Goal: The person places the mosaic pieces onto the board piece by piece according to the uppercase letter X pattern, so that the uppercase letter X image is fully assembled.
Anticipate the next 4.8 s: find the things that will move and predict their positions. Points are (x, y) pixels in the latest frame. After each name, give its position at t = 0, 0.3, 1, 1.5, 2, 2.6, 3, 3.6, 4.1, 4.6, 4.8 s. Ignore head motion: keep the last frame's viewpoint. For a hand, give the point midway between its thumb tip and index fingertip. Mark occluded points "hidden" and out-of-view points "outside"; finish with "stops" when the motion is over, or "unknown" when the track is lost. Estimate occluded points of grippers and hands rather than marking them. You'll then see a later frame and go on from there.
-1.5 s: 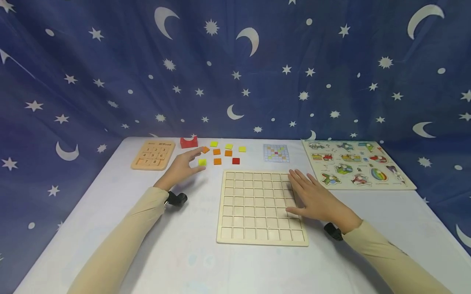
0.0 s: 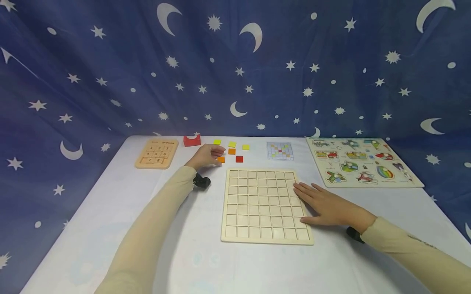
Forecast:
orange square tile: (222, 160) (222, 160) (224, 161) (223, 162) (223, 161) (233, 167) (240, 177) (242, 181) stops
left hand: (222, 158) (223, 158) (224, 161) (223, 162) (221, 163) (232, 169) (239, 179) (241, 182) (242, 183) (240, 180) (236, 170)

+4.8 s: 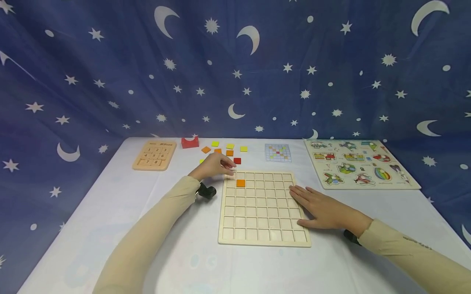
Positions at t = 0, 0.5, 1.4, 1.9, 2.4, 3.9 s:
orange square tile: (230, 153) (230, 153) (230, 153) (230, 155) (232, 153) (250, 192)
left hand: (234, 171) (225, 151) (229, 155) (229, 156) (231, 156) (248, 193)

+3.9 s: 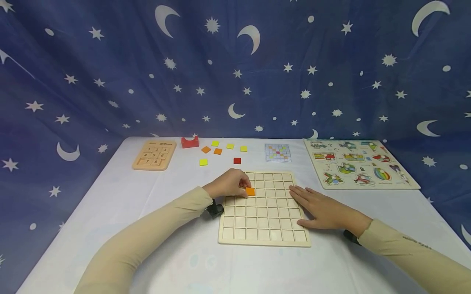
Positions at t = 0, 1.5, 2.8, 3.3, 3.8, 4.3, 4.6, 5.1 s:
red square tile: (237, 161) (237, 161) (238, 160) (238, 160) (239, 160) (239, 161) (241, 159) (253, 175)
left hand: (249, 193) (226, 163) (236, 160) (236, 161) (237, 161) (237, 162) (240, 162) (252, 177)

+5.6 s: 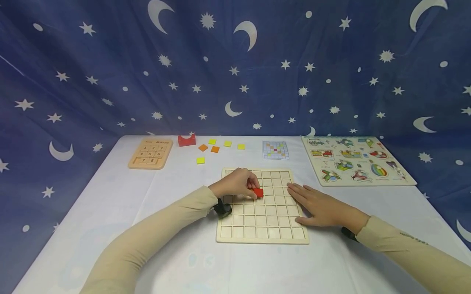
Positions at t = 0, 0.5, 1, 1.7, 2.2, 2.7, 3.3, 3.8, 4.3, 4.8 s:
left hand: (257, 195) (258, 200) (257, 201) (246, 176) (209, 153) (199, 161) stops

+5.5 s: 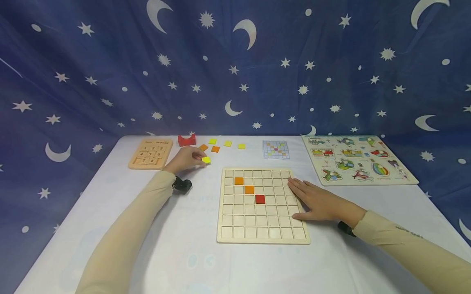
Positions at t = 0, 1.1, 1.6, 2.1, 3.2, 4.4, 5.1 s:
yellow square tile: (206, 160) (262, 184) (269, 189) stops
left hand: (205, 161) (261, 186) (267, 191) (266, 191) (239, 148) (238, 154) (236, 156)

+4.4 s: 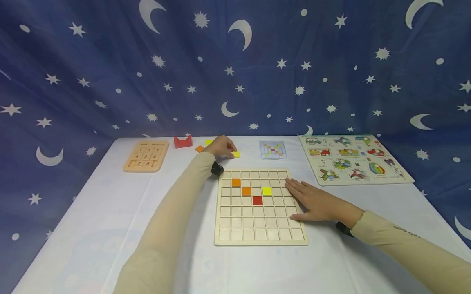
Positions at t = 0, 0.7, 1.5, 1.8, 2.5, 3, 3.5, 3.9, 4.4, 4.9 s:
yellow square tile: (236, 154) (235, 155) (249, 156) (261, 167) (274, 178) (276, 182) stops
left hand: (235, 155) (233, 157) (247, 159) (259, 168) (272, 180) (272, 183) (269, 180) (253, 166) (217, 148) (205, 149)

